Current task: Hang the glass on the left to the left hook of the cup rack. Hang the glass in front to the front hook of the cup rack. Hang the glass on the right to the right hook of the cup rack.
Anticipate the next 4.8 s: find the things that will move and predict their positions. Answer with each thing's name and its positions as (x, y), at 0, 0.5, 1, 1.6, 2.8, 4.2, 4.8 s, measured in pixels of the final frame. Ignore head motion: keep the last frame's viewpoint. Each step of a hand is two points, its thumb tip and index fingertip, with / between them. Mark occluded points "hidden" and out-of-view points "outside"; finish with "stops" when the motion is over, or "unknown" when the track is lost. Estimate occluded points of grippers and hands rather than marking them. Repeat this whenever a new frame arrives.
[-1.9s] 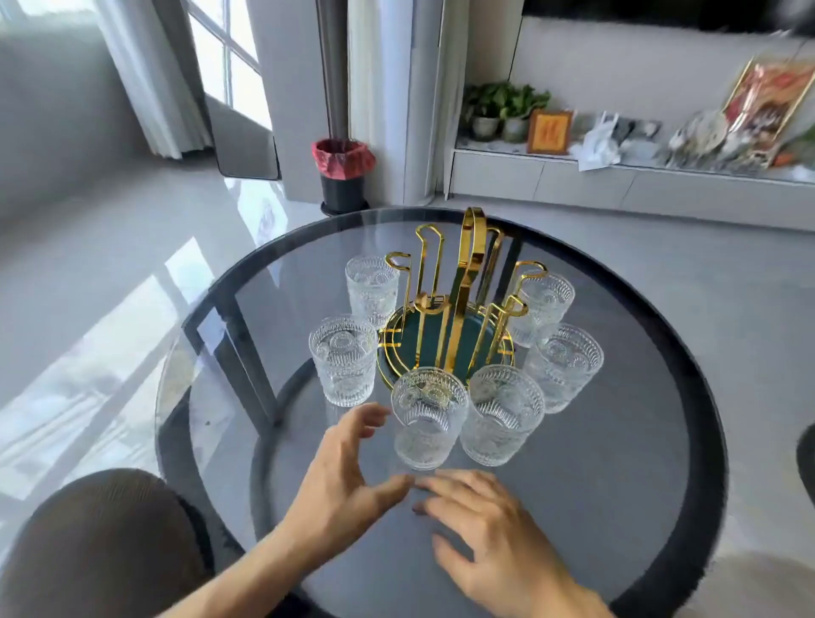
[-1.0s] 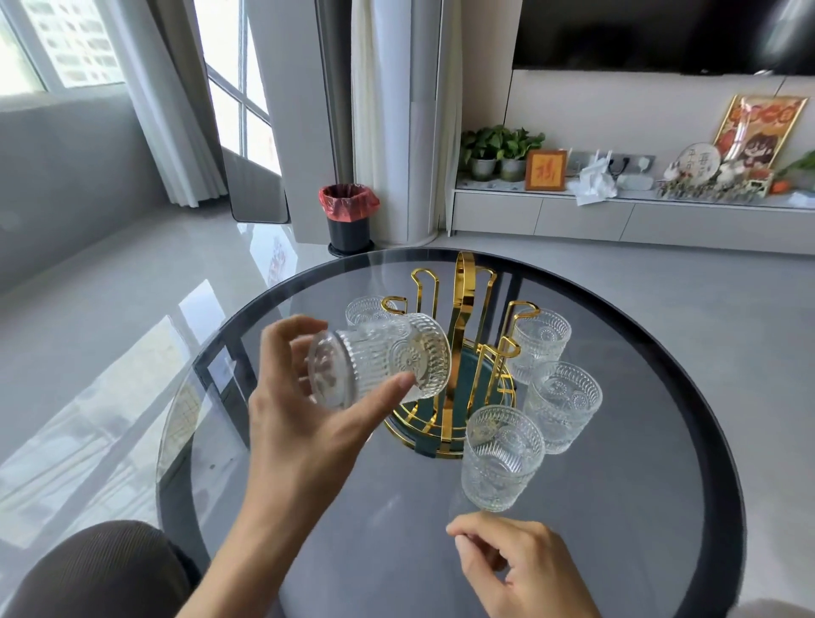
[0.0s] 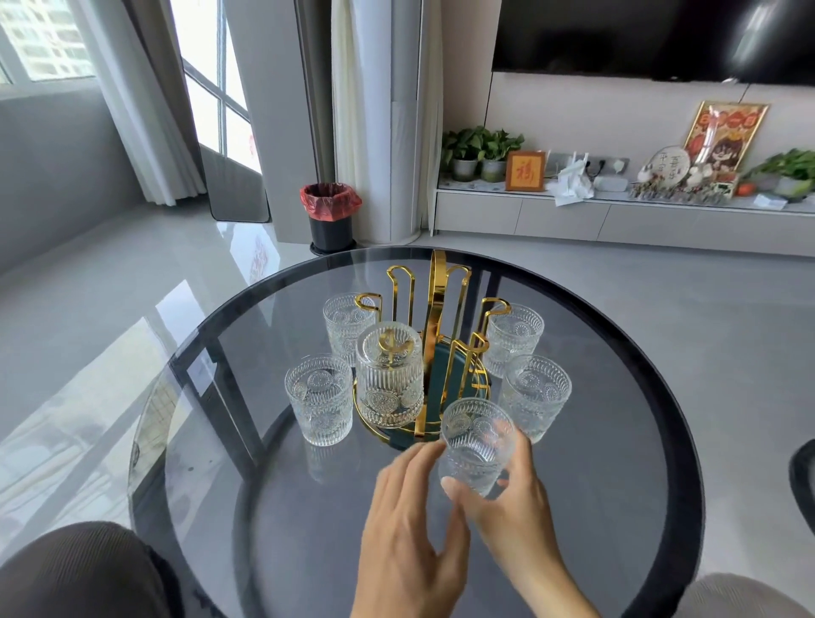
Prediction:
ribbed clear glass: (475, 446) (486, 379) (498, 341) (486, 363) (451, 380) stops
ribbed clear glass: (534, 398) (534, 398) (534, 398) (534, 398) (563, 288) (501, 332) (485, 344)
left hand: (461, 509)/(449, 439) (502, 433)/(457, 358) (525, 369)/(484, 287) (504, 378)/(474, 343) (424, 295)/(448, 250) (438, 285)/(434, 280) (438, 286)/(440, 274)
right hand: (446, 488)/(484, 423) (528, 406)/(495, 419) (542, 425)/(544, 416) (541, 406)/(568, 385) (555, 269)/(613, 260) (480, 355)/(481, 300) (524, 349)/(514, 300)

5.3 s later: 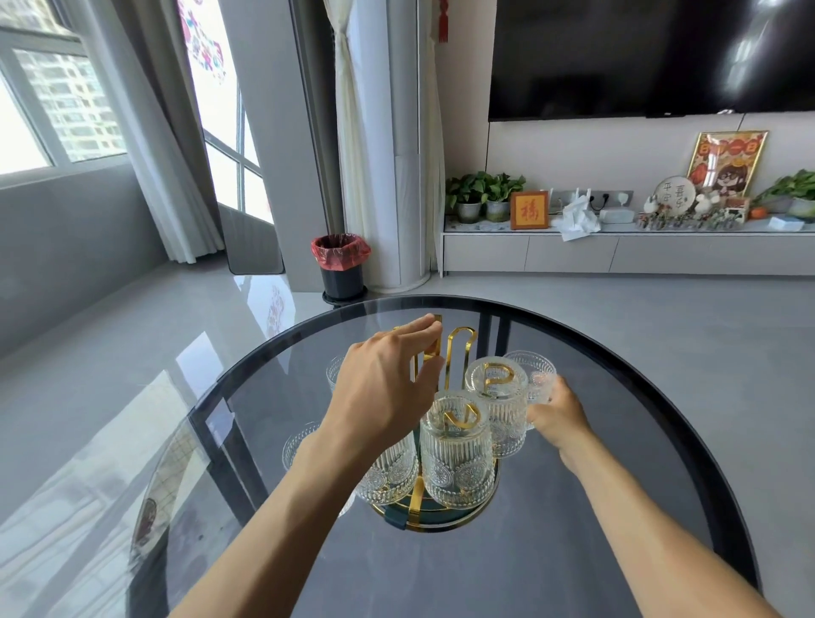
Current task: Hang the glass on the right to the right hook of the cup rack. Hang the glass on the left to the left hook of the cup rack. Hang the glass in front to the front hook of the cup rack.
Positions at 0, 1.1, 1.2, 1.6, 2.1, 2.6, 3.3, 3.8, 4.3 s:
ribbed clear glass: (531, 386) (440, 333) (436, 340) (431, 359) hidden hidden hidden hidden hidden
ribbed clear glass: (304, 455) (304, 455) (304, 455) (304, 455) (304, 455) (286, 446) (367, 303) (406, 349) (402, 357)
left hand: (439, 353)/(438, 340) (440, 362)/(442, 322) (441, 361)/(441, 320) (440, 359)/(444, 318) (306, 500)/(297, 407) (314, 452)/(294, 428) (393, 298)/(360, 260) (424, 345)/(414, 303) (322, 349)/(325, 333)
right hand: (513, 408)/(527, 383) (447, 352)/(467, 301) (444, 358)/(459, 310) (453, 346)/(449, 331) (404, 334)/(407, 311) (414, 332)/(414, 311) (415, 329)/(414, 311) (419, 330)/(415, 312) (422, 332)/(417, 317)

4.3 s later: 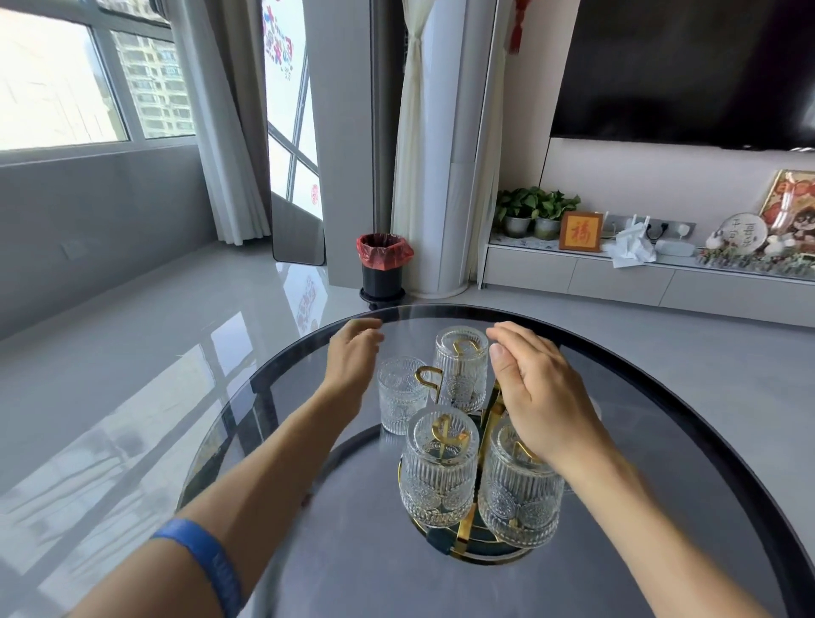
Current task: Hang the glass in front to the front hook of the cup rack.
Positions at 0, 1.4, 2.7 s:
ribbed clear glass: (404, 395) (359, 351) (423, 402)
left hand: (379, 349)/(383, 333) (357, 339)/(333, 317) (409, 417)/(419, 352)
right hand: (497, 347)/(489, 330) (498, 348)/(488, 332) (513, 359)/(496, 331)

